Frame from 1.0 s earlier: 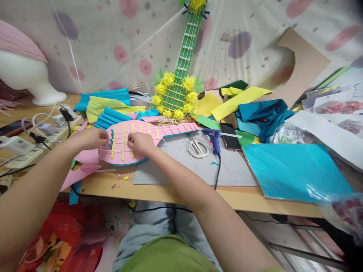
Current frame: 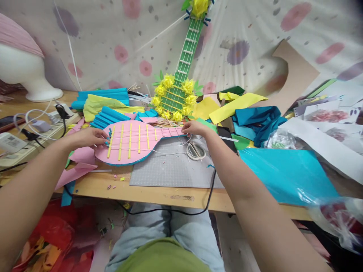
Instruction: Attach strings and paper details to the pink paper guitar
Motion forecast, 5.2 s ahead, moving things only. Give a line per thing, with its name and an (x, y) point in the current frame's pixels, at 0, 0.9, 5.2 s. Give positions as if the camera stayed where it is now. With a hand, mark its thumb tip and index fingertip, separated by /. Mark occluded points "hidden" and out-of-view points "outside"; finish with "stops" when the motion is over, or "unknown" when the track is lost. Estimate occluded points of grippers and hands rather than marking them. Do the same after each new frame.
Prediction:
thin white string: (153, 133) (142, 141) (134, 139)
left hand: (111, 143)/(109, 139) (90, 113)/(94, 108) unknown
right hand: (183, 133)/(183, 134) (180, 158)/(177, 152) (171, 157)/(170, 158)

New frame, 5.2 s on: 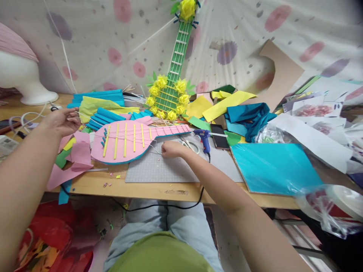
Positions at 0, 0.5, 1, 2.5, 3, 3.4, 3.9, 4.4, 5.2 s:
thin white string: (129, 138) (135, 127) (142, 130) (146, 129) (134, 131) (138, 135) stops
right hand: (166, 154)/(165, 155) (193, 131)/(193, 131) (193, 128)/(192, 125) (211, 104)/(215, 100) (130, 128)/(132, 127) (113, 143)/(109, 139) (111, 149)/(111, 148) (110, 148)/(108, 144) (112, 144)/(112, 145)

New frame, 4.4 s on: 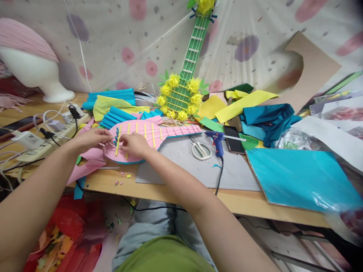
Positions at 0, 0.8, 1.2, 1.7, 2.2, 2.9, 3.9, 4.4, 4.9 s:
left hand: (118, 141)/(112, 139) (117, 142)/(114, 141) (114, 146)/(115, 142) (109, 147)/(114, 143) (115, 144)/(115, 142) (117, 142)/(113, 137) (115, 144)/(114, 142) (116, 143)/(115, 141) (113, 142)/(114, 139)
right hand: (121, 147)/(119, 143) (123, 143)/(123, 143) (118, 138)/(120, 137) (109, 143)/(110, 144) (125, 145)/(124, 146) (125, 138)/(123, 137) (121, 140)/(121, 142) (122, 141)/(122, 143) (112, 137)/(112, 139)

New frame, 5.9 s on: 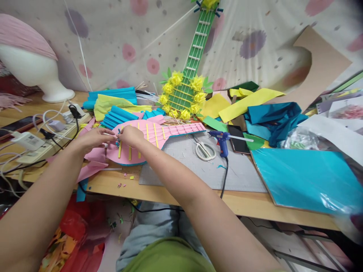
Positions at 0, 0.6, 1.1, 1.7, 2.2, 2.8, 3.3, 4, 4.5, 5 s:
right hand: (116, 136)/(120, 138) (129, 136)/(127, 133) (122, 142)/(122, 142) (118, 147)/(117, 142) (132, 146)/(127, 145) (138, 144)/(135, 142) (140, 135)/(140, 136) (152, 135)/(156, 138) stops

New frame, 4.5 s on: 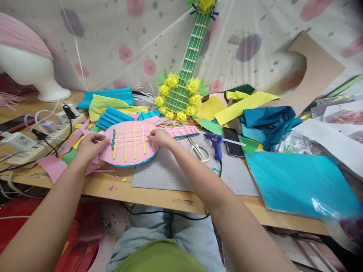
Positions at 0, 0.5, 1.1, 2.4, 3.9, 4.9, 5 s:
pink paper guitar: (138, 141) (139, 143) (138, 141) (140, 139) (134, 129) stops
thin white string: (145, 137) (146, 137) (146, 137) (163, 129) (143, 130) stops
left hand: (110, 140)/(106, 138) (112, 141)/(105, 136) (110, 145)/(105, 134) (167, 145)/(163, 123) (170, 136)/(176, 128) (189, 149)/(189, 136) (189, 149)/(188, 137)
right hand: (148, 137)/(150, 141) (147, 138)/(150, 142) (147, 139)/(150, 142) (203, 127)/(206, 132) (190, 143)/(189, 148) (191, 145)/(192, 149) (191, 145)/(192, 149)

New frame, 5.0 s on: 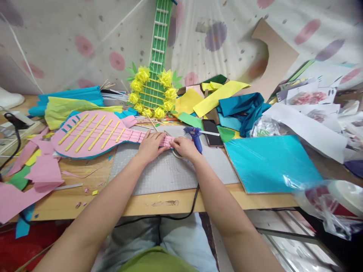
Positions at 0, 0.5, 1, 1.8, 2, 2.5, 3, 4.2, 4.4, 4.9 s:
left hand: (168, 147)/(166, 134) (170, 145)/(169, 134) (168, 144)/(168, 135) (162, 145)/(163, 140) (162, 145)/(164, 139) (161, 142)/(164, 140) (164, 147)/(164, 147) (158, 145)/(157, 145) (159, 143)/(158, 142) (161, 142)/(157, 143)

